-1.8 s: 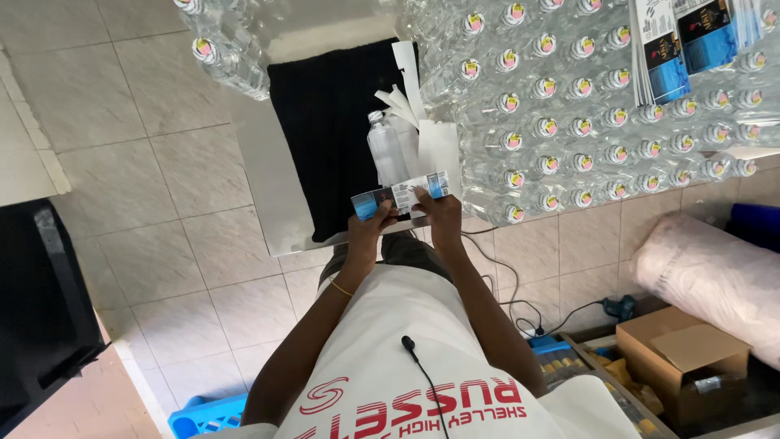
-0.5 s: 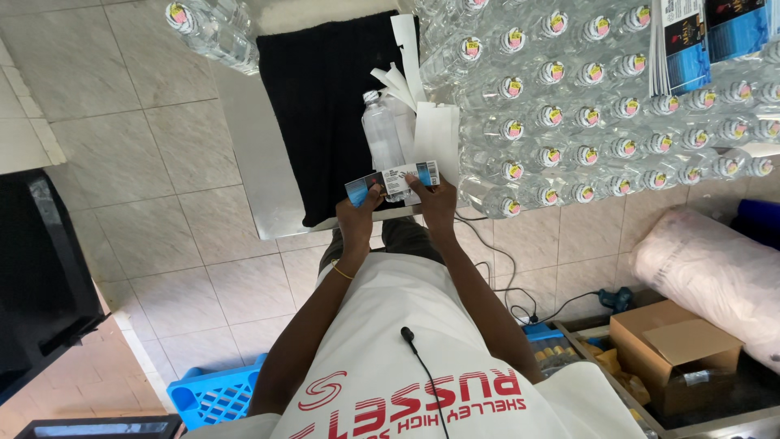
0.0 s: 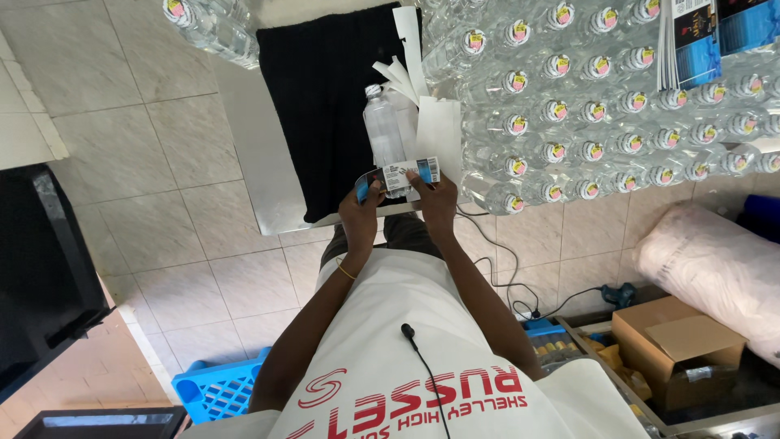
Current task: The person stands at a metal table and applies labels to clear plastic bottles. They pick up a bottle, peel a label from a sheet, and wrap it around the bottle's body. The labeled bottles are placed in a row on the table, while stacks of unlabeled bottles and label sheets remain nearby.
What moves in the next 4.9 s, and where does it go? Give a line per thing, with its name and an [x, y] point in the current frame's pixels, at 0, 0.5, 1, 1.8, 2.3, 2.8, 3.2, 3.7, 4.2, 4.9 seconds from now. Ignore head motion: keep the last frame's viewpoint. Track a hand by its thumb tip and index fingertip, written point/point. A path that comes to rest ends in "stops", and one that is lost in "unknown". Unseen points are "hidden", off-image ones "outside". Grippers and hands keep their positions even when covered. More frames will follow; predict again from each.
clear plastic bottle: [385, 133] [385, 133] [385, 135] [320, 182] [320, 192] [363, 171] [356, 155] outside outside outside
blue, black and white label: [395, 177] [393, 176] [395, 173] [373, 177] [358, 165] [342, 151] [341, 150] [300, 54] outside outside
left hand: [378, 181]/[379, 179] [378, 180]/[380, 180] [385, 176]/[384, 177] [335, 173]/[300, 146] [351, 217]/[294, 155] [338, 200]/[287, 173] [333, 175]/[295, 141] [296, 212]/[237, 170] [342, 154]/[326, 122] [452, 71]/[422, 17]
right hand: [406, 170]/[413, 176] [404, 170]/[413, 171] [387, 184]/[422, 164] [343, 208]/[368, 156] [324, 212]/[339, 166] [309, 200]/[337, 143] [311, 195]/[335, 127] outside [290, 30]/outside [669, 50]/[683, 33]

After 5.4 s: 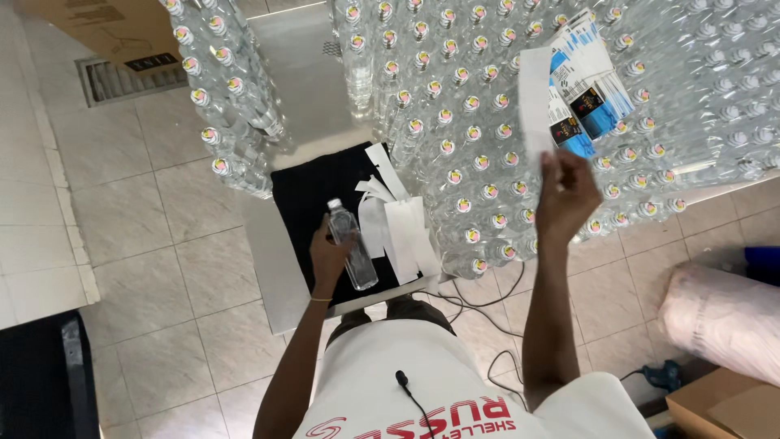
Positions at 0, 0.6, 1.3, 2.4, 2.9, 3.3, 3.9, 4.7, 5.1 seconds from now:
blue, black and white label: [537, 107] [349, 241] [334, 276] [346, 274] [354, 262] [341, 256] [363, 263] [382, 271] [419, 238]
white backing paper strip: hidden hidden hidden hidden [350, 249] [327, 234] [359, 265] [367, 260] [369, 214]
left hand: [355, 230]/[326, 215] [302, 220]/[307, 210] [319, 275]/[321, 263] [338, 272]/[337, 262] [330, 261]/[330, 250] [298, 238]/[299, 223] [315, 271]/[336, 267] [356, 258]/[366, 243] [345, 193]/[352, 192]
right hand: [546, 155]/[553, 152] [383, 260]/[383, 245] [324, 280]/[320, 263] [340, 271]/[338, 257] [361, 250]/[357, 251] [360, 288]/[354, 281] [378, 255]/[380, 245] [370, 261]/[367, 252] [450, 252]/[447, 243]

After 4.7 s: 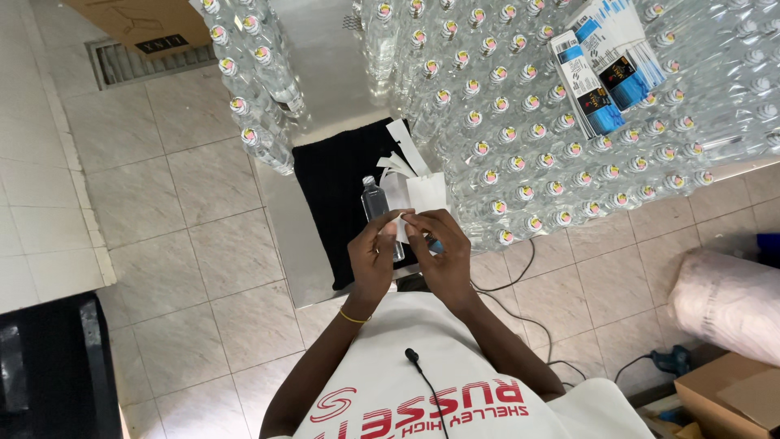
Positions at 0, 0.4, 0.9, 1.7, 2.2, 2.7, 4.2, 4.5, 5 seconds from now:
clear plastic bottle: [381, 217] [381, 217] [381, 217] [381, 217] [381, 217] [381, 217] [377, 214] [361, 219] [352, 235]
blue, black and white label: [420, 234] [449, 207] [499, 229] [369, 229] [388, 242] [389, 246] [386, 243] [387, 248] [384, 251]
white backing paper strip: [401, 227] [398, 186] [422, 193] stops
left hand: [394, 222]/[403, 207] [376, 163]/[382, 163] [416, 157]/[393, 134] [340, 229]/[343, 232] [366, 247]/[366, 246] [370, 251]/[370, 250] [374, 246]/[376, 247] [314, 237]/[324, 223] [358, 220]/[333, 204]
right hand: [409, 224]/[406, 215] [485, 218]/[483, 209] [512, 240]/[514, 229] [432, 236]/[433, 203] [392, 236]/[400, 246] [391, 237]/[400, 248] [388, 245]/[419, 225] [386, 265]/[417, 215] [363, 263]/[382, 218]

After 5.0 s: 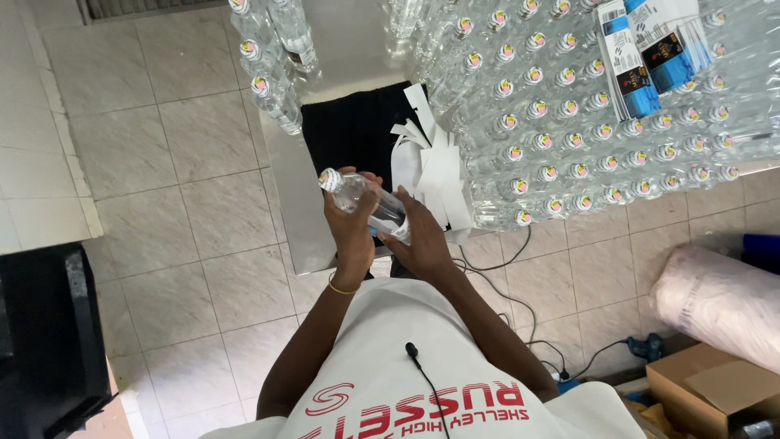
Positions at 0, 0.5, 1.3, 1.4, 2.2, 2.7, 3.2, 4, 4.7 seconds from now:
clear plastic bottle: [368, 204] [394, 179] [446, 239] [436, 236] [304, 57] [304, 68] stops
blue, black and white label: [395, 223] [407, 213] [410, 229] [405, 226] [341, 130] [310, 85] stops
blue, black and white label: hidden hidden hidden hidden hidden hidden [656, 47] [635, 46] [665, 156]
black cloth: [355, 154] [355, 154] [355, 154] [355, 154] [355, 154] [361, 173] [380, 173] [380, 167] [374, 165]
left hand: [378, 188]/[352, 169] [421, 199]/[387, 152] [403, 236]/[385, 211] [388, 229]/[371, 207] [314, 251]/[326, 242] [349, 130]/[320, 125] [352, 113]/[337, 113] [372, 193]/[353, 182] [496, 200]/[528, 183]
right hand: [377, 234]/[401, 188] [385, 223]/[397, 182] [408, 274]/[426, 212] [405, 271]/[428, 208] [288, 76]/[308, 35] [355, 153]/[370, 121] [611, 165]/[615, 153] [646, 84]/[647, 79] [641, 201]/[644, 199]

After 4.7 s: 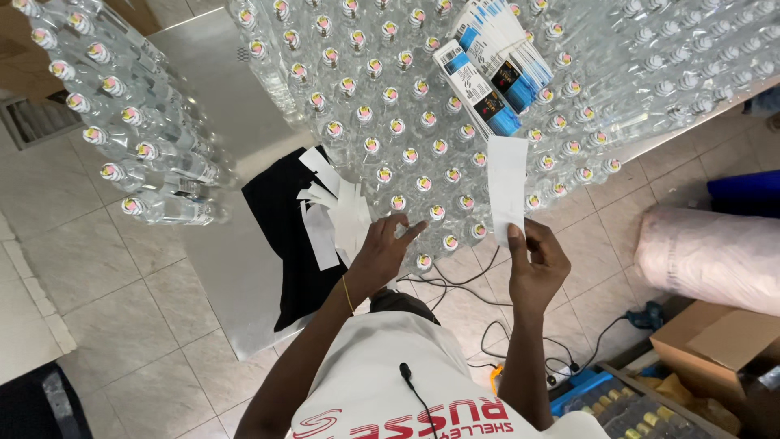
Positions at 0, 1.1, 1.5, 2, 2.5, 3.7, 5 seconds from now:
blue, black and white label: [507, 189] [348, 285] [327, 262] [287, 290] [252, 312] [252, 337] [277, 324]
left hand: [403, 246]/[425, 224] [301, 219]/[297, 209] [291, 229]/[290, 214] [268, 276]/[272, 257] [252, 306]/[258, 293] [265, 316]/[261, 305] [278, 297]/[268, 274]
right hand: [513, 228]/[516, 224] [374, 294]/[368, 284] [352, 281]/[349, 266] [287, 295]/[289, 270] [258, 314]/[245, 298] [266, 318]/[258, 311] [303, 297]/[298, 287]

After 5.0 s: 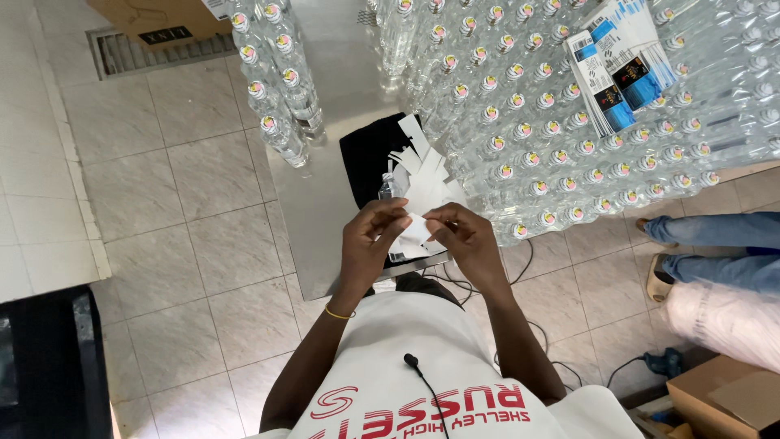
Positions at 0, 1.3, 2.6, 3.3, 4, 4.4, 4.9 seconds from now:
blue, black and white label: [414, 238] [536, 225] [382, 222] [395, 243] [395, 246] [395, 245] [402, 239]
white backing paper strip: [414, 226] [424, 185] [432, 185] stops
left hand: [408, 219]/[403, 196] [384, 162]/[391, 162] [362, 225]/[358, 232] [381, 243]/[377, 246] [380, 250]/[378, 247] [386, 244]/[382, 245] [351, 235]/[366, 237]
right hand: [429, 225]/[425, 214] [591, 248]/[587, 234] [449, 240]/[424, 229] [407, 238]/[409, 244] [410, 241]/[413, 248] [407, 243]/[410, 251] [403, 246]/[419, 231]

